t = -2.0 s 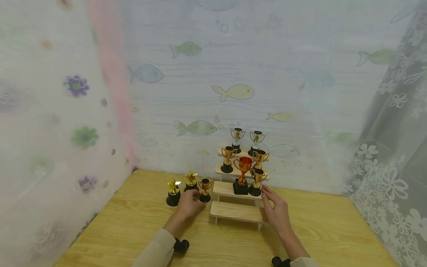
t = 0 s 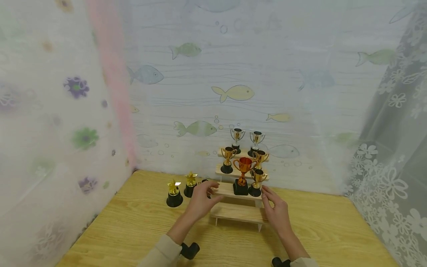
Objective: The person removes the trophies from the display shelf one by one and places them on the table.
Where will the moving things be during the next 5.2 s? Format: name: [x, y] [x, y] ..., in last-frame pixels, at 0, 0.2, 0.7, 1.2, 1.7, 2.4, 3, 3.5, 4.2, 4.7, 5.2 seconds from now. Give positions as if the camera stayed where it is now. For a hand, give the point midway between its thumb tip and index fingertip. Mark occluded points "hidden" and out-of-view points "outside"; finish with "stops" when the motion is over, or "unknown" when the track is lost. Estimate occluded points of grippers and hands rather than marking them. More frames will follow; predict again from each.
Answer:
large red-bronze cup trophy: [243, 176] [243, 176] [243, 176] [243, 176] [243, 175] [243, 175] [241, 175] [237, 175] [233, 177] [229, 177] [224, 177]
left hand: [221, 190] [225, 188] [234, 183] [238, 183] [239, 184] [239, 184] [238, 185] [236, 184] [232, 187] [227, 186] [223, 187]

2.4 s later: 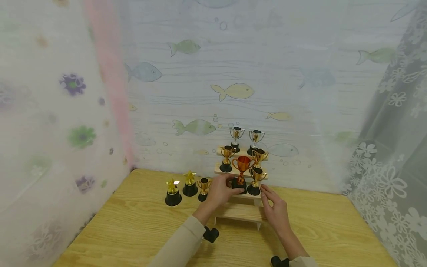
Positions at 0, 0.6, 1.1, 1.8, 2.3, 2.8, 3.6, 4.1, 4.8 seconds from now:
large red-bronze cup trophy: [242, 174] [240, 174] [237, 174] [232, 176] [228, 176] [223, 176] [210, 178] [203, 181] [195, 186]
left hand: [238, 183] [238, 184] [235, 183] [231, 186] [226, 185] [222, 186] [209, 189] [202, 192] [193, 196]

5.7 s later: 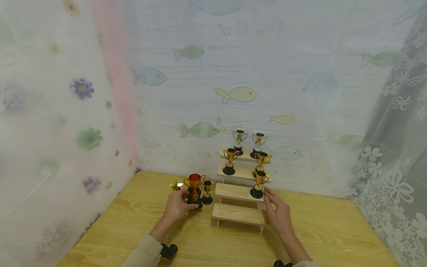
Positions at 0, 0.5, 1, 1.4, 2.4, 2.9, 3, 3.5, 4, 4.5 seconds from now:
left hand: [193, 201] [193, 202] [193, 203] [193, 203] [196, 205] [206, 207] [209, 207] [228, 202] [240, 195] [249, 193]

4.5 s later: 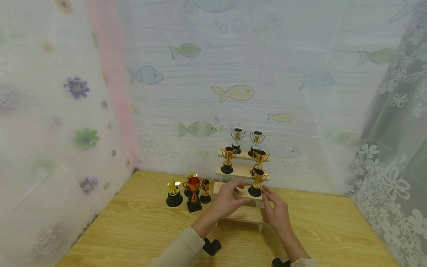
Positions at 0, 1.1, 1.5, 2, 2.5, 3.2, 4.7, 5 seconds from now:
small gold cup trophy: [257, 182] [257, 182] [257, 182] [257, 182] [257, 183] [253, 183] [237, 187] [235, 189]
left hand: [247, 192] [255, 185] [255, 186] [256, 186] [256, 186] [252, 186] [236, 193] [234, 195]

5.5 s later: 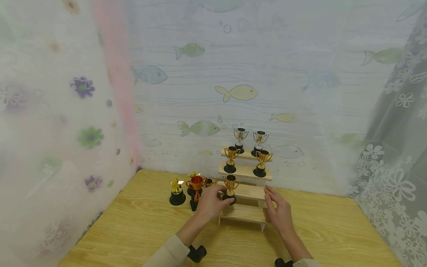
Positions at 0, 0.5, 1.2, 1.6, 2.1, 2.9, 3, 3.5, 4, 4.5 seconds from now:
small gold cup trophy: [230, 189] [220, 193] [207, 198] [198, 200] [191, 200] [185, 202] stops
left hand: [230, 195] [219, 198] [206, 202] [198, 204] [190, 204] [183, 207] [183, 208] [183, 209] [182, 210] [182, 215]

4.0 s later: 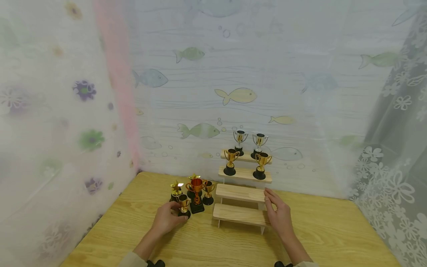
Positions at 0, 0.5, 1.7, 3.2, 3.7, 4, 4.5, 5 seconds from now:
left hand: [182, 213] [182, 217] [215, 207] [228, 168] stops

